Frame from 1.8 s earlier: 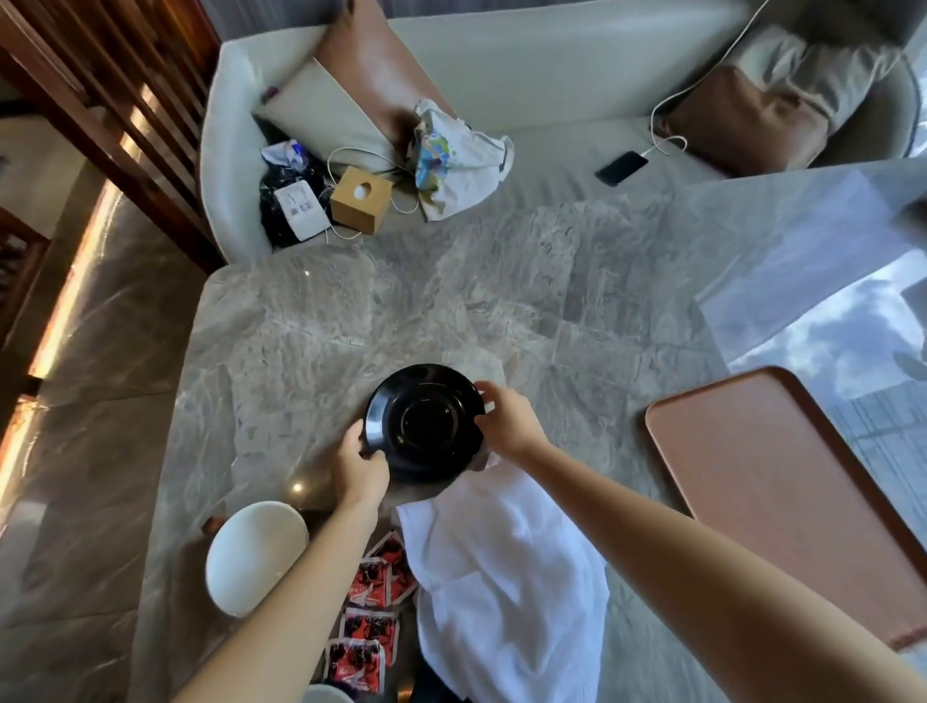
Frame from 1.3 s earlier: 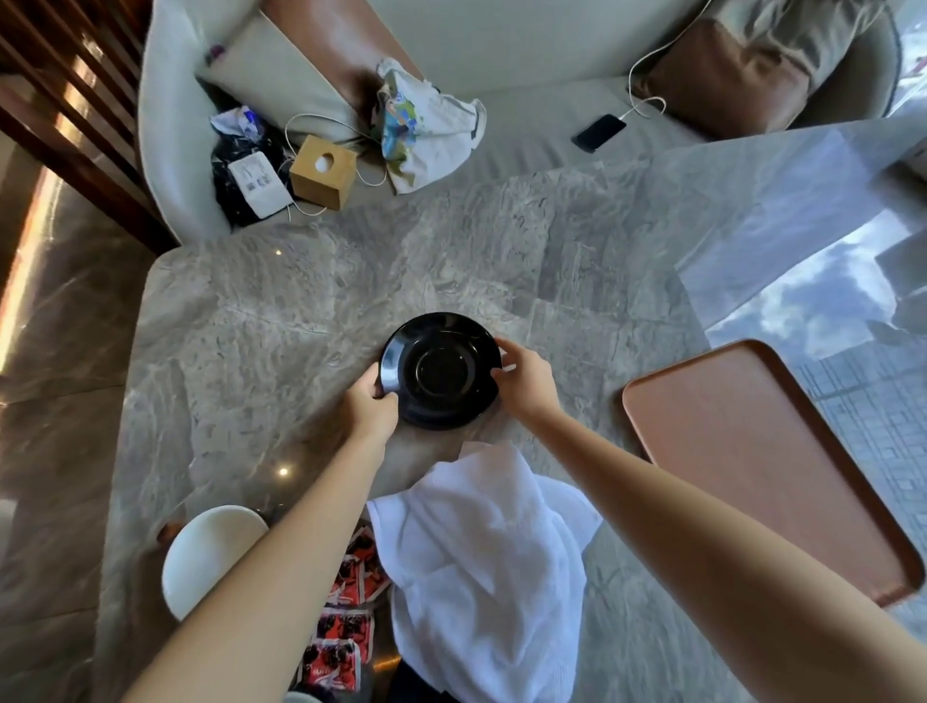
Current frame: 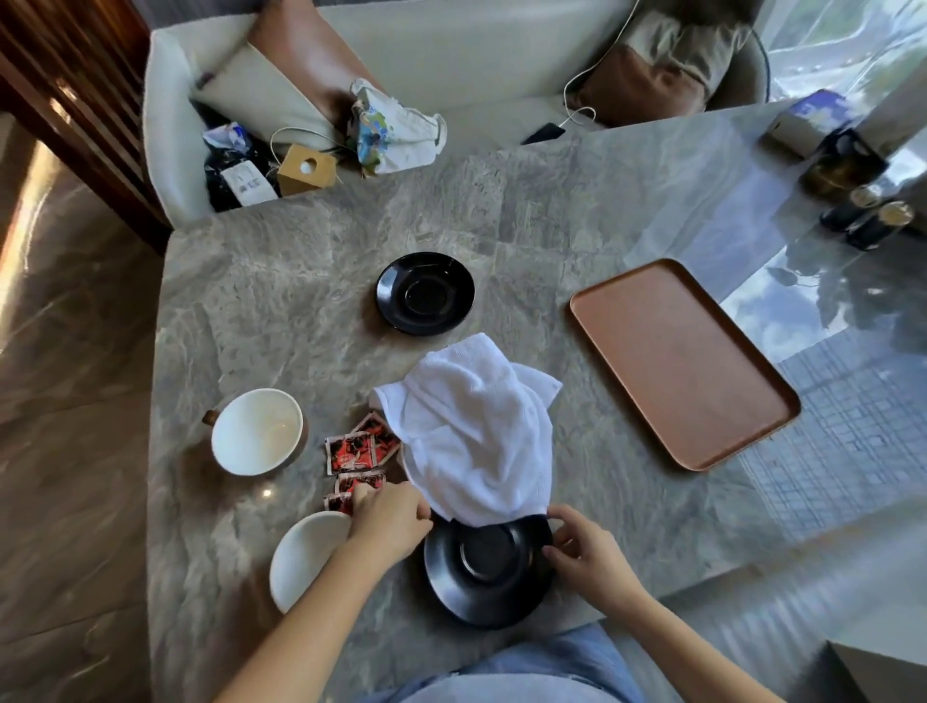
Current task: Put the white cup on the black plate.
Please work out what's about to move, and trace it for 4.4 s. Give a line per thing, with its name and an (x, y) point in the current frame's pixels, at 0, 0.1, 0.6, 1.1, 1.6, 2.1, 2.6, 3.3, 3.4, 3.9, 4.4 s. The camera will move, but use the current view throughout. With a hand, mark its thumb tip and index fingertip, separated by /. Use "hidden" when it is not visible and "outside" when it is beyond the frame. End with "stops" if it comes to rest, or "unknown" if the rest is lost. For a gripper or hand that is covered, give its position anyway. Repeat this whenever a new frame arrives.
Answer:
black plate: (490, 565) (498, 571) (506, 571) (498, 580) (468, 654) stops
large white cup with dark exterior: (307, 558) (307, 558) (307, 558) (307, 558) (307, 558) (307, 558) (333, 563) (478, 571) (494, 573) (513, 563) (511, 559)
left hand: (423, 514)/(416, 535) (435, 518)/(435, 526) (451, 509)/(453, 457) (446, 516)/(448, 462) (383, 485)/(356, 430) (281, 551)/(293, 560) (311, 615)/(301, 608) (439, 601)/(411, 625) (454, 599)/(425, 620) (472, 583)/(452, 599) (469, 580)/(448, 595)
right hand: (549, 552)/(533, 519) (559, 556)/(543, 526) (549, 558)/(532, 488) (558, 542)/(526, 468) (513, 489)/(514, 431) (368, 546)/(360, 506) (365, 560)/(348, 517) (509, 592)/(496, 541) (526, 598)/(513, 548) (540, 590)/(537, 549) (538, 588)/(534, 544)

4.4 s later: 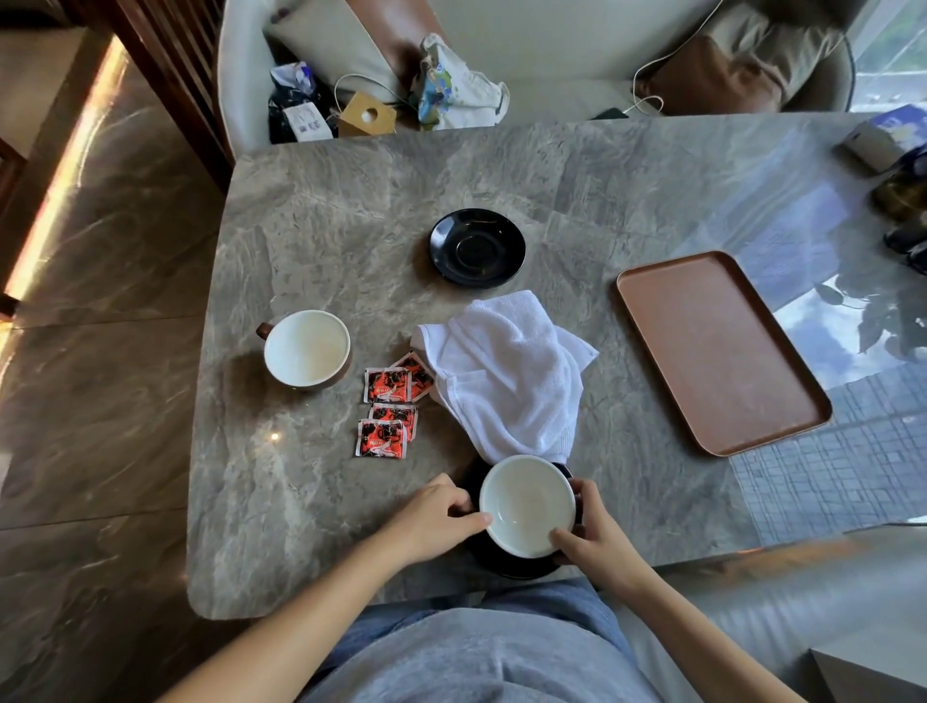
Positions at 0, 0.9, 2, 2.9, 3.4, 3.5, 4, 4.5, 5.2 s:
white cup with brown handle: (307, 349) (307, 349) (456, 249) (472, 236) (475, 234) stops
white towel: (505, 373) (505, 373) (505, 373) (505, 373) (505, 373) (505, 373) (505, 373) (505, 385) (515, 355)
left hand: (488, 515)/(466, 525) (247, 361)/(240, 350) (406, 245)/(403, 254) (428, 236)/(421, 242) (434, 238)/(426, 246) (438, 239)/(429, 248) (435, 248)/(430, 251) (419, 344)/(447, 325) (530, 237)/(525, 240)
right hand: (551, 533)/(554, 493) (338, 362)/(354, 339) (489, 245)/(480, 221) (504, 233)/(496, 210) (507, 228)/(497, 206) (510, 227)/(503, 208) (501, 233)/(509, 214) (475, 320)/(459, 318) (538, 293)/(548, 299)

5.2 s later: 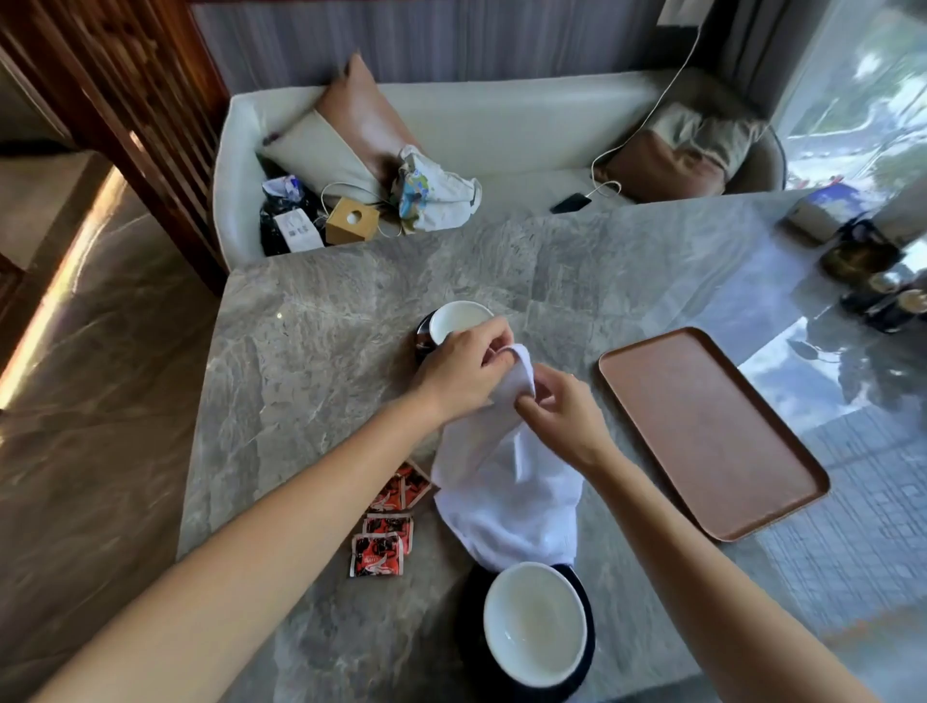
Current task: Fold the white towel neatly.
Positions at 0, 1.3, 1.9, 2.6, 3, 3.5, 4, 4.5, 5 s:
white towel: (507, 464) (259, 300) (371, 520) (382, 503) (368, 505) (376, 507) (377, 500) (368, 508) (362, 509)
left hand: (510, 350)/(506, 354) (29, 226)/(37, 218) (232, 579)/(247, 567) (251, 497)/(255, 493) (305, 496)/(303, 462) (321, 530)/(306, 491) (315, 524)/(297, 488) (482, 515)/(467, 475) (456, 479)/(468, 463)
right hand: (524, 399)/(534, 405) (409, 207)/(397, 220) (462, 471)/(463, 485) (435, 407)/(453, 418) (389, 442)/(384, 411) (415, 472)/(409, 431) (437, 445)/(432, 408) (470, 442)/(470, 440) (464, 443)/(467, 437)

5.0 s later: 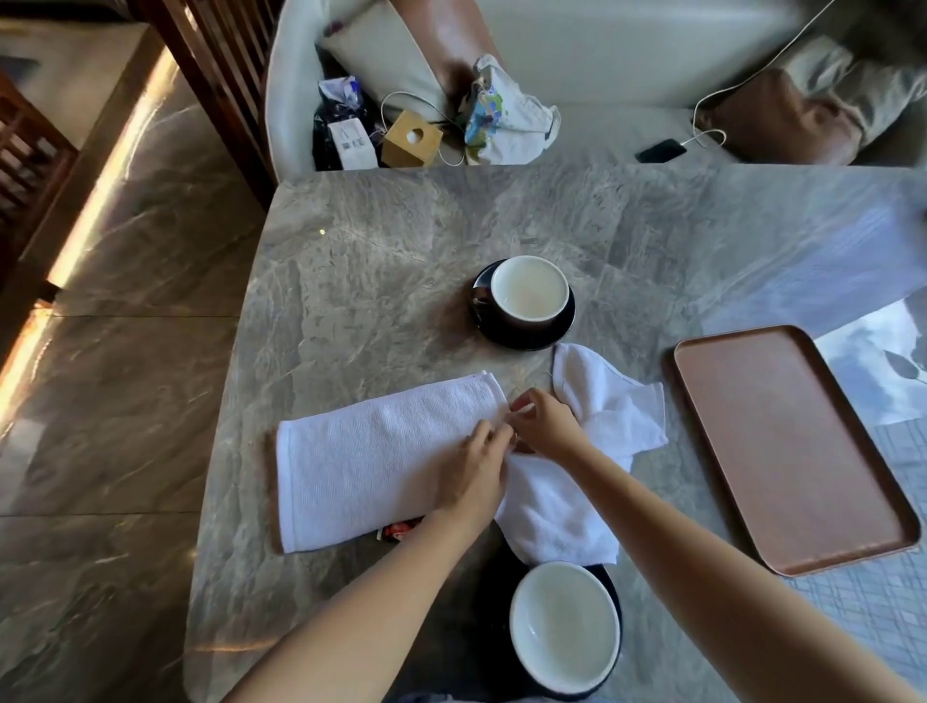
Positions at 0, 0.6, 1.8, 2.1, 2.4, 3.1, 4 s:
white towel: (391, 461) (387, 462) (340, 481) (337, 482) (334, 481) (330, 461) (329, 470)
left hand: (497, 455)/(511, 440) (488, 454)/(507, 443) (300, 534)/(294, 532) (287, 527)/(283, 534) (283, 538)/(282, 540) (330, 492)/(316, 444) (329, 553)/(323, 507)
right hand: (509, 415)/(513, 410) (486, 399)/(485, 401) (309, 427)/(291, 430) (304, 428)/(285, 427) (310, 433)/(288, 431) (332, 469)/(311, 425) (389, 527)/(373, 506)

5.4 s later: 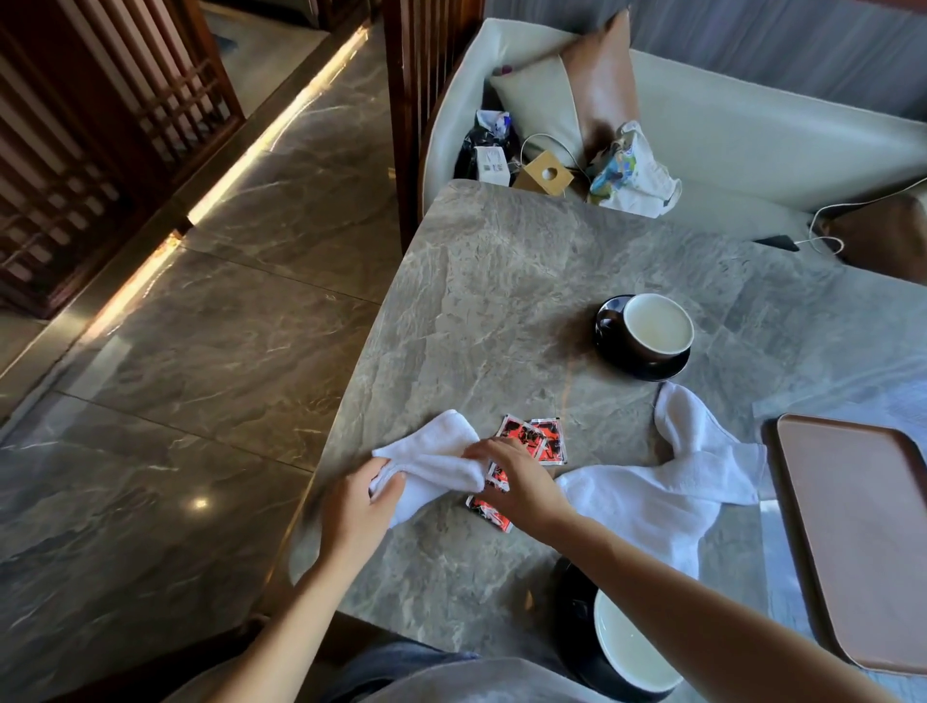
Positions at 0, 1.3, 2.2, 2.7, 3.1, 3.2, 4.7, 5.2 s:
white towel: (427, 462) (428, 463) (441, 467) (448, 474) (441, 485) (441, 483) (742, 348) (714, 355)
left hand: (406, 473)/(396, 500) (462, 515)/(455, 461) (457, 538)/(448, 472) (426, 495)/(426, 454) (428, 511)/(420, 475) (428, 514)/(419, 479) (739, 367)/(738, 366) (705, 378)/(707, 381)
right hand: (470, 484)/(466, 460) (467, 436)/(474, 420) (454, 425)/(445, 393) (480, 493)/(480, 509) (433, 501)/(452, 492) (437, 500)/(452, 502) (769, 359)/(768, 348) (739, 387)/(746, 360)

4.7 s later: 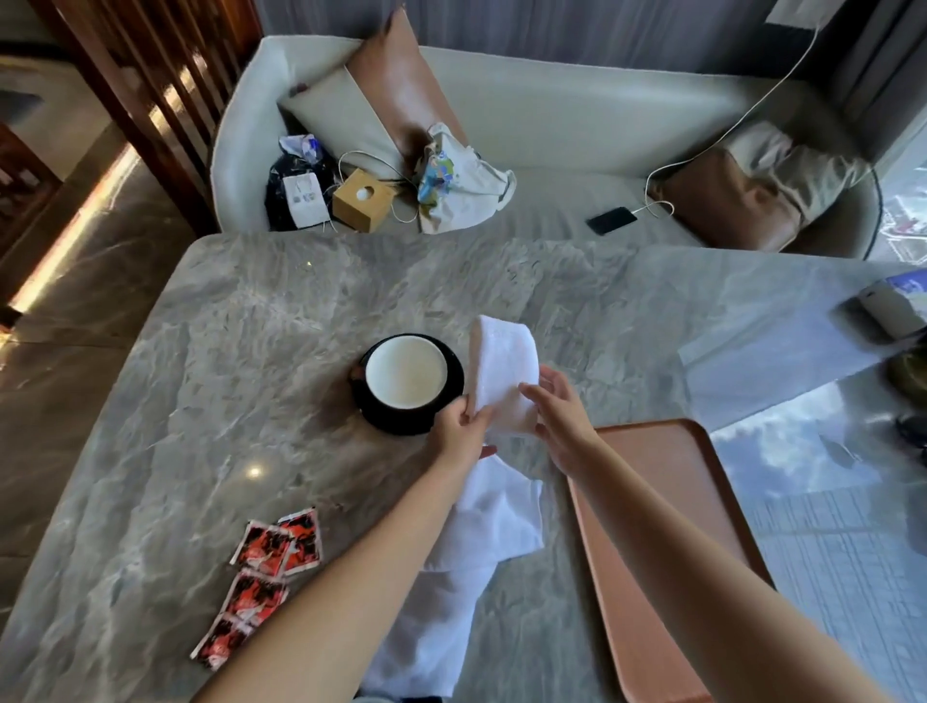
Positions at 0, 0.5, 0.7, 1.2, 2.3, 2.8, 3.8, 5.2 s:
white towel: (503, 377) (494, 383) (499, 387) (499, 386) (498, 397) stops
white towel: (456, 565) (456, 565) (456, 565) (456, 565) (395, 600) (229, 571) (178, 609) (233, 559)
left hand: (489, 405)/(491, 403) (482, 412)/(488, 414) (486, 412)/(491, 416) (482, 435)/(464, 438) (329, 532)/(361, 526) (21, 484)/(67, 482) outside/(31, 697) (88, 563)/(77, 574)
right hand: (520, 388)/(524, 372) (514, 416)/(517, 385) (522, 418)/(527, 395) (528, 417)/(536, 413) (420, 541)/(423, 518) (215, 473)/(312, 463) (276, 617)/(272, 620) (299, 468)/(297, 477)

